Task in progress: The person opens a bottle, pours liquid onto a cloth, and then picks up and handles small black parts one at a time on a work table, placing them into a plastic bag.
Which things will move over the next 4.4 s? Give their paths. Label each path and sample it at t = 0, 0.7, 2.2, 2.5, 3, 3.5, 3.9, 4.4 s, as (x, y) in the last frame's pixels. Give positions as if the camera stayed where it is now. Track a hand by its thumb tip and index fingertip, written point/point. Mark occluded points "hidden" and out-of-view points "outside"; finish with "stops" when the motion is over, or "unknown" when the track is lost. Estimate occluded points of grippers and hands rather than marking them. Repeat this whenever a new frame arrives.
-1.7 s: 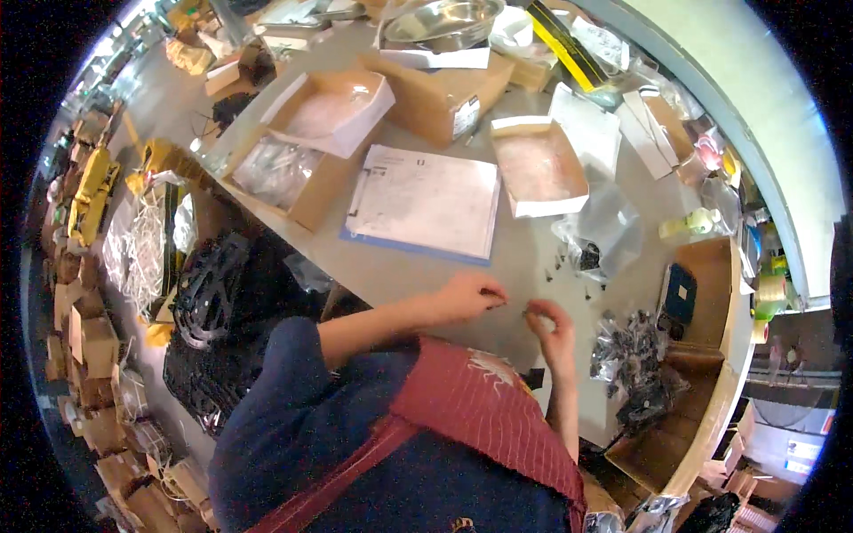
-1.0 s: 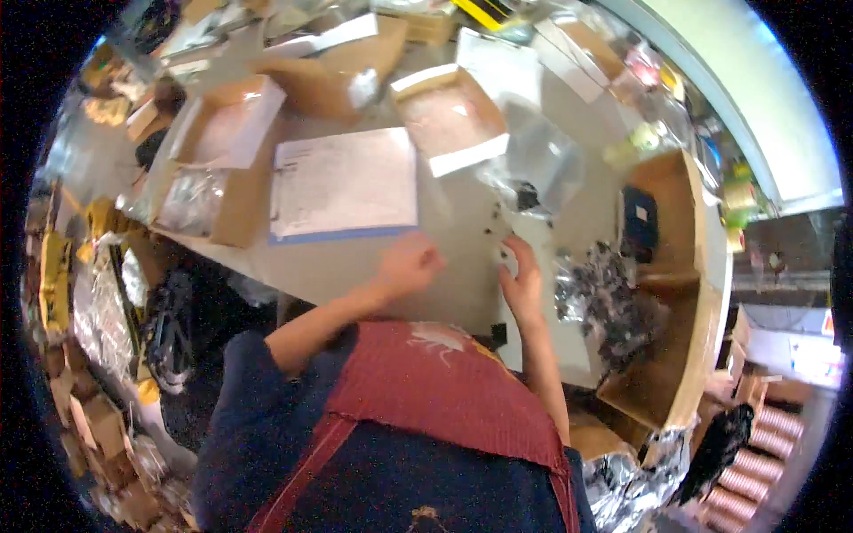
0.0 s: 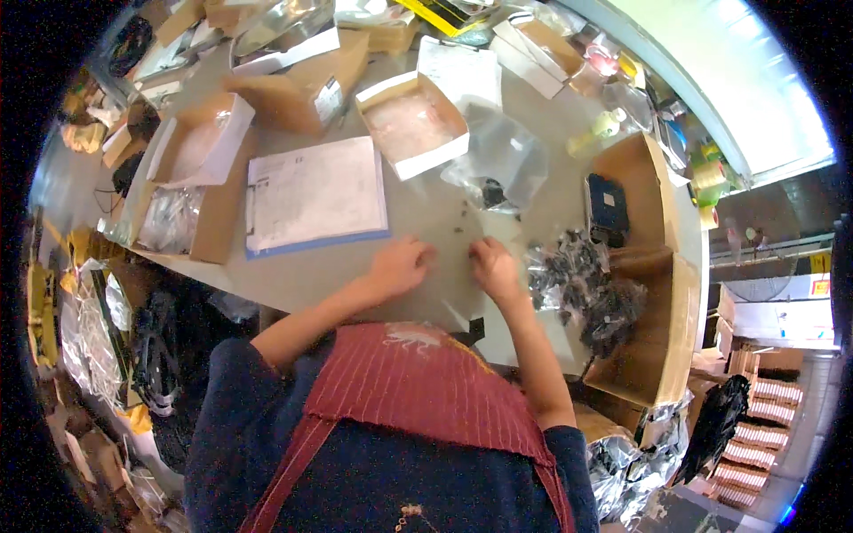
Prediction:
right hand: (474, 256)/(475, 252) (456, 233)/(461, 217) (452, 226)/(451, 213) (446, 244)/(443, 233) (482, 202)/(493, 198) (500, 211)/(500, 205) (491, 219)/(491, 212) (487, 216)/(489, 203)

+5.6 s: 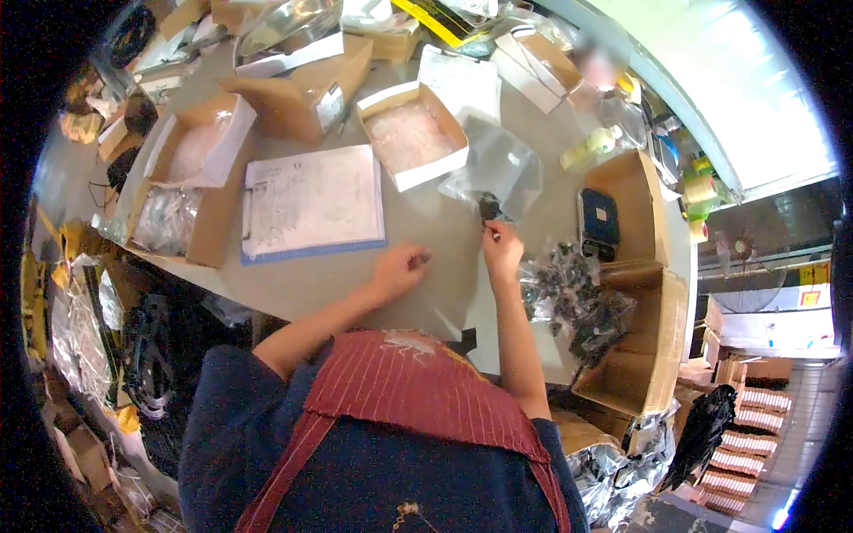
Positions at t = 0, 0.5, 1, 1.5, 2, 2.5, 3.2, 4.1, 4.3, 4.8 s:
small clear plastic bag: (420, 260) (404, 255) (410, 260) (425, 267) (423, 268) (454, 258) hidden hidden hidden hidden
small clear plastic bag: hidden hidden hidden hidden hidden hidden hidden (377, 171) (390, 206) (391, 232)
small black part: (490, 231) (432, 241) hidden hidden hidden hidden hidden hidden hidden hidden
left hand: (424, 267)/(425, 256) (410, 264)/(412, 254) (418, 270)/(421, 256) (420, 260)/(419, 257) (422, 257)/(420, 252) (449, 244)/(449, 236) (402, 150)/(395, 144) (376, 173)/(381, 156) (388, 205)/(387, 197) (393, 228)/(391, 225)
right hand: (487, 229)/(488, 224) (433, 249)/(435, 240) (436, 267)/(428, 253) (433, 268)/(437, 262) (433, 269)/(431, 262) (466, 264)/(467, 261) (480, 210)/(482, 194) (460, 232)/(463, 217) (457, 240)/(461, 226) (485, 250)/(490, 236)

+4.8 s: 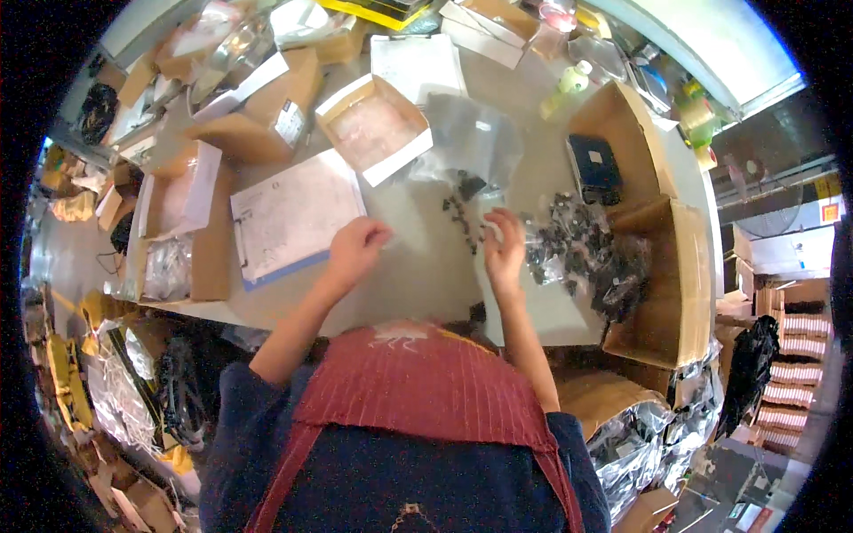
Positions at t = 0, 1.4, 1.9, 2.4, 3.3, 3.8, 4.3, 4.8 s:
small clear plastic bag: (385, 240) (441, 264) (443, 264) (440, 262) (435, 261) stops
left hand: (386, 236)/(385, 233) (440, 270)/(441, 256) stops
right hand: (486, 235)/(488, 220) (470, 263)/(468, 254) (468, 260)/(471, 250) (467, 252)/(469, 245) (447, 264)/(443, 250) (473, 235)/(474, 222) (459, 250)/(458, 241) (451, 269)/(440, 251)

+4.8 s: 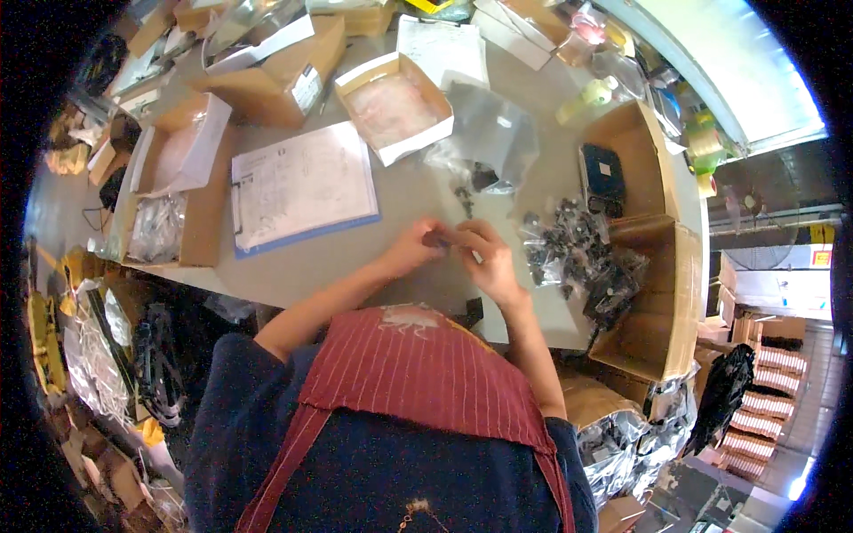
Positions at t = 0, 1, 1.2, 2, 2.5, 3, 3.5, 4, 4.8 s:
small clear plastic bag: (441, 243) (447, 240) (447, 237) (485, 239) hidden hidden hidden hidden hidden
small clear plastic bag: hidden hidden hidden hidden (423, 179) (446, 235) (428, 241) (397, 253) (432, 234)
left hand: (444, 255)/(451, 236) (437, 235)/(438, 226) (439, 233)/(439, 227) (436, 212)/(439, 197) (423, 205)/(426, 176) (425, 248)/(450, 225) (430, 246)/(436, 226) (403, 250)/(403, 247) (440, 240)/(427, 235)
right hand: (462, 251)/(453, 230) (466, 246)/(468, 238) (461, 241)/(468, 231) (501, 238)/(497, 242) (460, 236)/(462, 224) (465, 221)/(463, 215) (453, 228)/(455, 218) (475, 233)/(468, 219) (505, 229)/(506, 222)

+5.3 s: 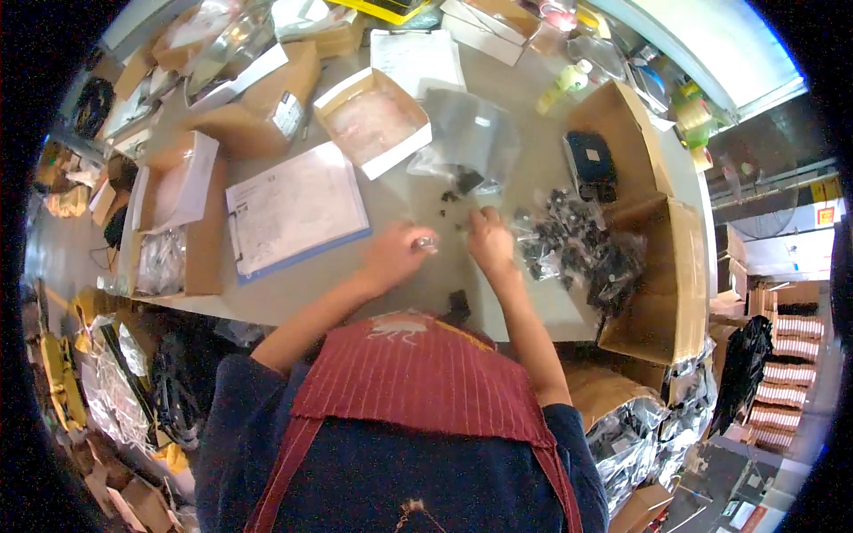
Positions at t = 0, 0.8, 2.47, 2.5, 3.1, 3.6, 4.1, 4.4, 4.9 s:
small black part: hidden hidden (445, 219) (445, 219) (445, 219) (444, 220) (443, 221) (424, 238) hidden
right hand: (477, 229)/(473, 219) (437, 253)/(435, 238) (465, 228)/(462, 205) (466, 228)/(461, 206) (463, 226)/(460, 216) (433, 237)/(428, 226) (446, 226)/(441, 216) (433, 246)/(424, 234) (444, 245)/(442, 239)

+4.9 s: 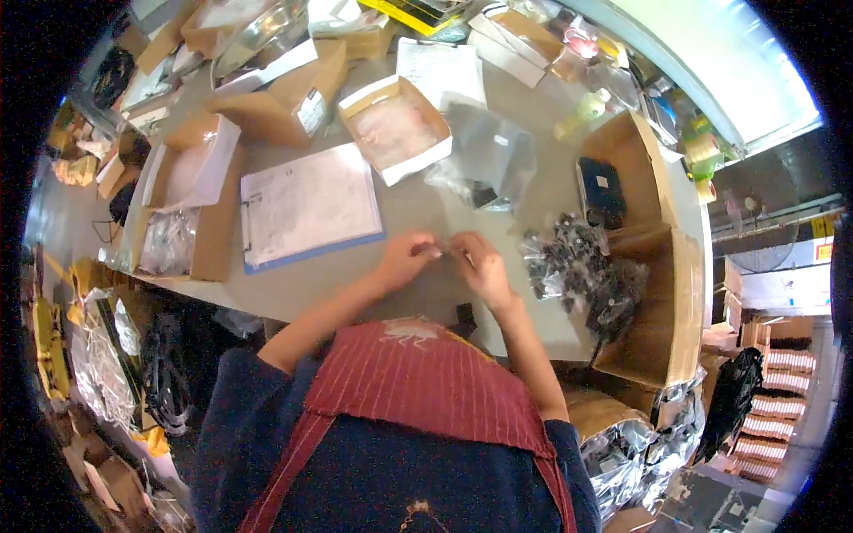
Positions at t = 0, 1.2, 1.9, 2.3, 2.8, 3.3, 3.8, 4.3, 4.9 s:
small clear plastic bag: (439, 251) (542, 233) hidden hidden hidden hidden hidden hidden hidden
small clear plastic bag: hidden hidden (393, 136) (415, 186) (422, 232) (433, 282) (427, 264) (449, 265) (449, 263)
left hand: (437, 256)/(439, 247) (402, 134)/(398, 122) (395, 139)/(393, 129) (420, 197)/(415, 190) (428, 230)/(433, 231) (437, 270)/(439, 264) (434, 257)/(426, 256) (456, 272)/(443, 260) (454, 271)/(450, 258)
right hand: (459, 253)/(458, 247) (541, 246)/(536, 249) (481, 198)/(479, 182) (476, 203)/(478, 185) (479, 239)/(482, 218) (459, 262)/(455, 252) (501, 239)/(499, 227) (495, 271)/(494, 259) (484, 260)/(483, 247)

